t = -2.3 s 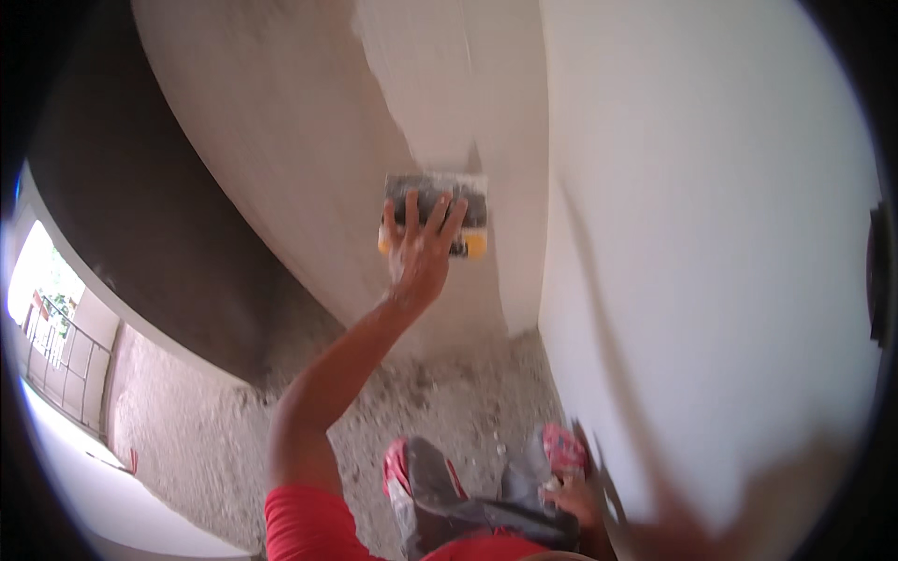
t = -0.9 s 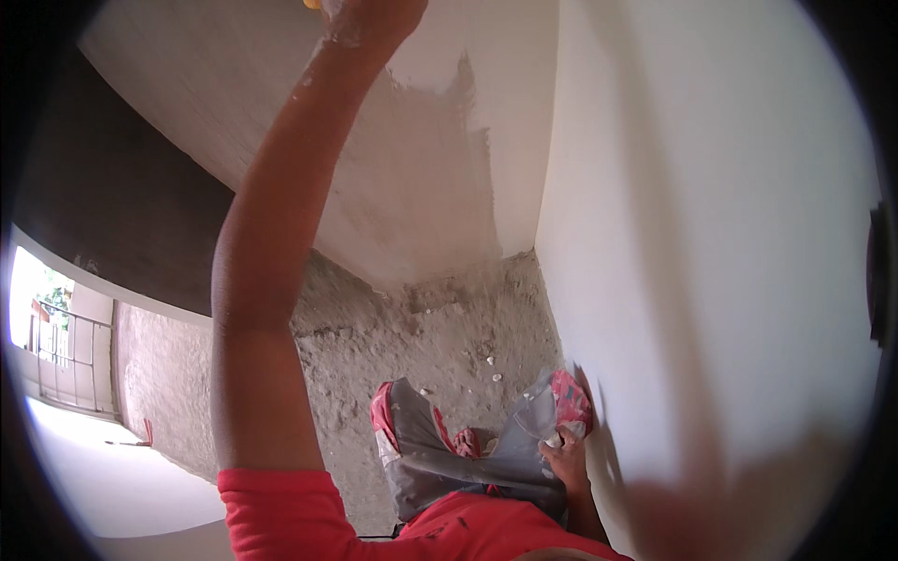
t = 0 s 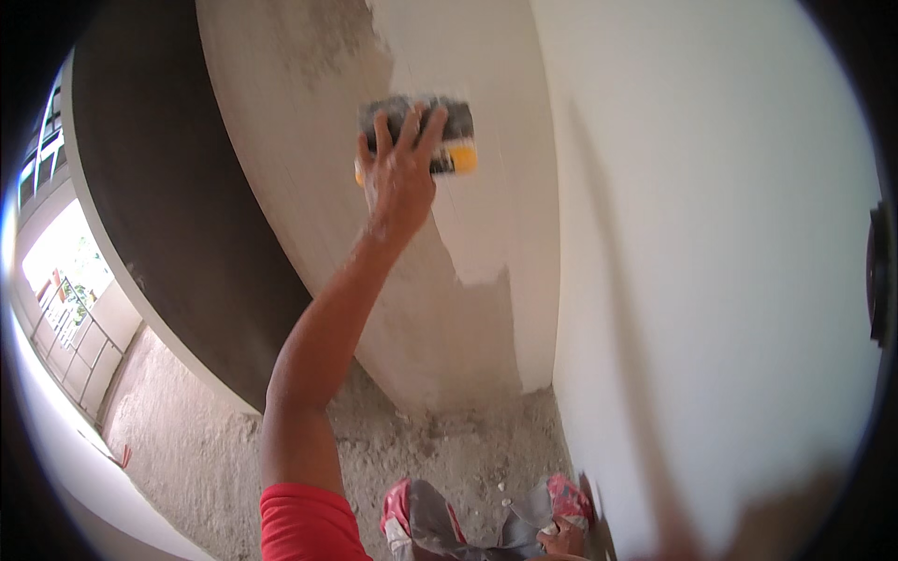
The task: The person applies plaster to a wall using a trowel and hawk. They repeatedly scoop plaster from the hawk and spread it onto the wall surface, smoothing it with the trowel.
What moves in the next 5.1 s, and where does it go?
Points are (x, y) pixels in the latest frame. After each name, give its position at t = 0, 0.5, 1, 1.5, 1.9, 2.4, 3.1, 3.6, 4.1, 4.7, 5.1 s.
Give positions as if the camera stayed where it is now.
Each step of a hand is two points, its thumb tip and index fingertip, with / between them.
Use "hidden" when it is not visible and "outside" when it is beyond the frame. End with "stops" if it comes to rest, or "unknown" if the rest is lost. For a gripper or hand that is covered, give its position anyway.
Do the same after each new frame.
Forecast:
wide plaster scraper with yellow and black grip: (417, 137) (430, 172) (441, 201) (450, 225) (474, 338) (356, 46) (477, 175) (458, 299) (443, 268) (424, 227) (437, 270)
small metal trowel: (539, 515) (527, 539) (547, 541) (542, 531) (546, 529) (533, 513) (541, 518) (537, 517) (538, 514) stops
left hand: (410, 162)/(441, 111) outside outside (445, 238)/(466, 201) (466, 351)/(488, 327) (417, 31)/outside (467, 179)/(490, 145) (451, 305)/(480, 277) (389, 32)/(407, 2) (416, 232)/(436, 194) (374, 39)/(391, 8)
right hand: (536, 534)/(549, 527) outside/(555, 559) outside/(562, 558) (542, 549)/(553, 544) (543, 544)/(553, 541) (533, 532)/(545, 524) (541, 535)/(550, 532) (539, 534)/(549, 529) stops

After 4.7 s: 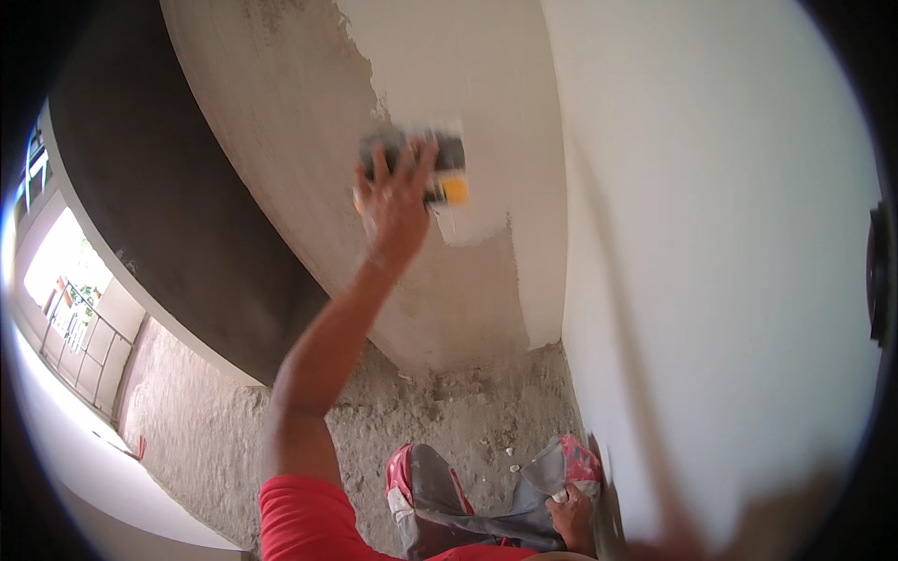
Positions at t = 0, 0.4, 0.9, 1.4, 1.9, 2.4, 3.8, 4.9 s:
wide plaster scraper with yellow and black grip: (413, 170) (431, 217) (449, 262) outside (444, 99) (408, 30) hidden hidden
small metal trowel: (549, 478) (545, 479) (539, 485) (540, 475) (546, 480) (544, 481) (533, 543) (529, 542)
left hand: (405, 176)/(424, 131) outside (446, 277)/(464, 246) outside (443, 111)/(461, 72) (402, 51)/(429, 7) unknown
right hand: (549, 500)/(559, 494) (548, 501)/(556, 494) (544, 503)/(550, 497) (543, 498)/(552, 489) (546, 502)/(557, 498) (544, 506)/(557, 499) outside/(558, 560) outside

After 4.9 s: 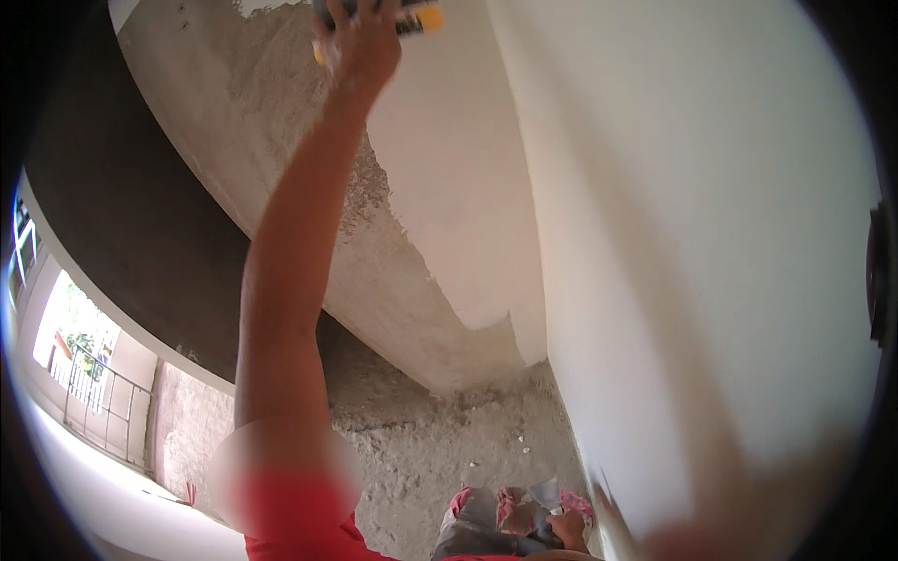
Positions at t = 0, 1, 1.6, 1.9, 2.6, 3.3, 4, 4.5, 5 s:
wide plaster scraper with yellow and black grip: (379, 13) (454, 184) (475, 145) (483, 129) (477, 218) (472, 280) hidden hidden (462, 330)
small metal trowel: (549, 498) (559, 505) (548, 507) (552, 511) (554, 506) (558, 497) (548, 501) (553, 488) (551, 475)
left hand: (382, 34)/outside (448, 197)/(467, 162) (443, 4)/outside (483, 141)/(502, 105) outside (474, 291)/(491, 270) (350, 5)/outside (414, 197)/(431, 158) (458, 336)/(480, 314)
right hand: (550, 520)/(564, 512) (556, 525)/(567, 518) (548, 529)/(560, 523) (551, 532)/(562, 525) (553, 529)/(564, 521) (558, 516)/(569, 509) (550, 522)/(557, 510) (556, 507)/(563, 498) (553, 490)/(561, 483)

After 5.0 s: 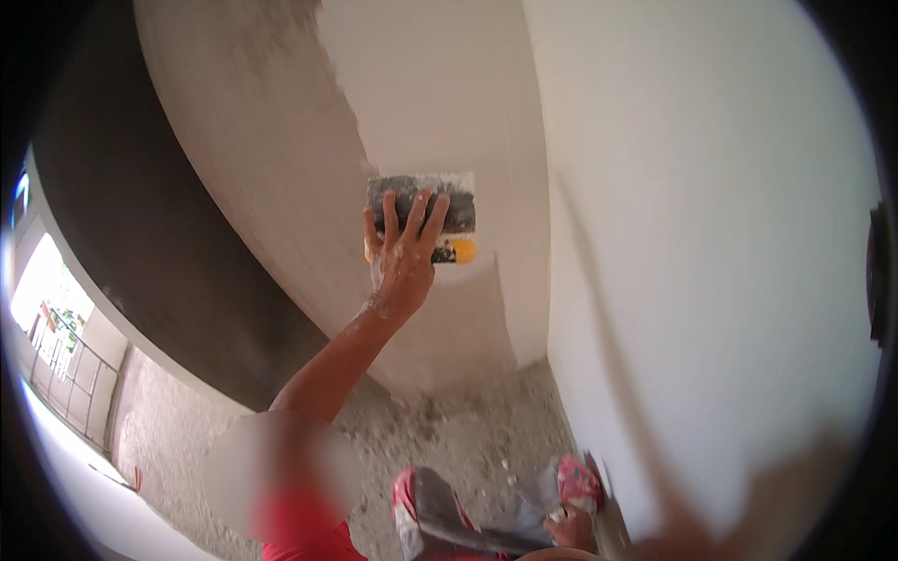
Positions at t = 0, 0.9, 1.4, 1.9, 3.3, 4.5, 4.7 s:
wide plaster scraper with yellow and black grip: (421, 219) hidden hidden (486, 247) (441, 304) (443, 177) (334, 49)
small metal trowel: (546, 498) (547, 519) (549, 513) (551, 511) (554, 503) (552, 498) (546, 501)
left hand: (416, 234)/(447, 189) outside (470, 37)/(488, 2) (481, 261)/(512, 236) (432, 320)/(460, 291) (438, 206)/(465, 169) (394, 49)/(410, 9)
right hand: (548, 518)/(559, 509) (545, 549)/(560, 535) (549, 534)/(559, 526) (552, 531)/(561, 525) (556, 523)/(565, 516) (554, 520)/(563, 513) (548, 521)/(556, 514)

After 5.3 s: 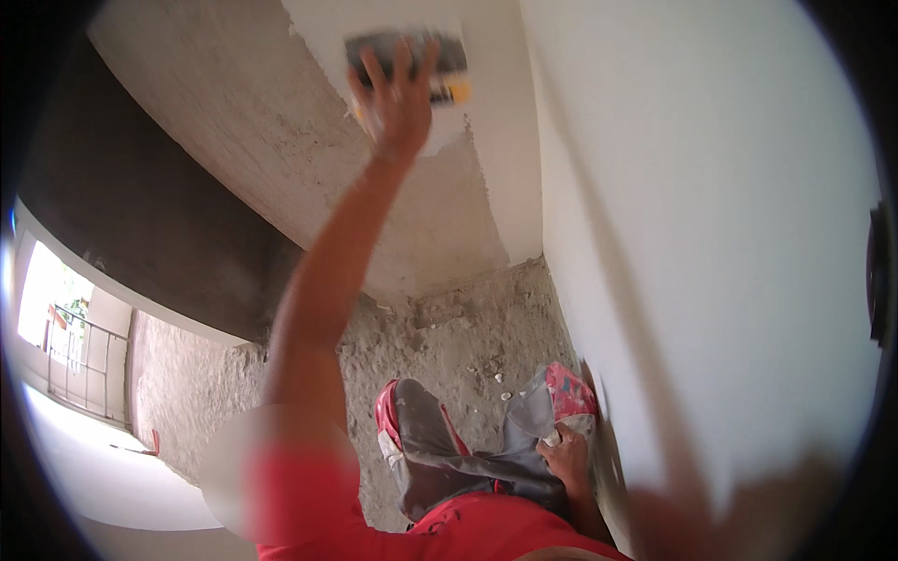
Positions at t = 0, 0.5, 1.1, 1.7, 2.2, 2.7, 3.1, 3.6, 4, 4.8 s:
wide plaster scraper with yellow and black grip: (407, 72) (380, 89) outside (336, 70) (391, 172) outside outside (401, 198) outside (356, 102)
left hand: (410, 81)/(431, 43) (370, 108)/(400, 61) outside unknown

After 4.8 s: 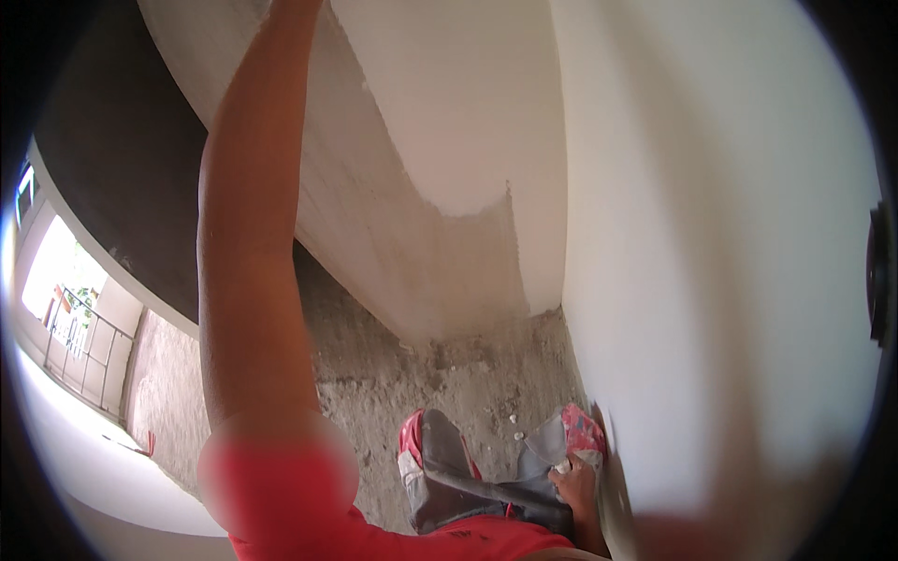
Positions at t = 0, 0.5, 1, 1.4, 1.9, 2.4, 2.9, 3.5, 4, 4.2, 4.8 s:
wide plaster scraper with yellow and black grip: (422, 157) (448, 249) outside (403, 72) (477, 225) (493, 155) (509, 83) (442, 7) (488, 85) (481, 215) (465, 219)
left hand: outside (442, 261)/(461, 233) outside (423, 7)/outside (469, 234)/(499, 206) outside (507, 91)/(532, 61) (430, 2)/outside (488, 96)/(511, 61) (477, 224)/(498, 200) outside

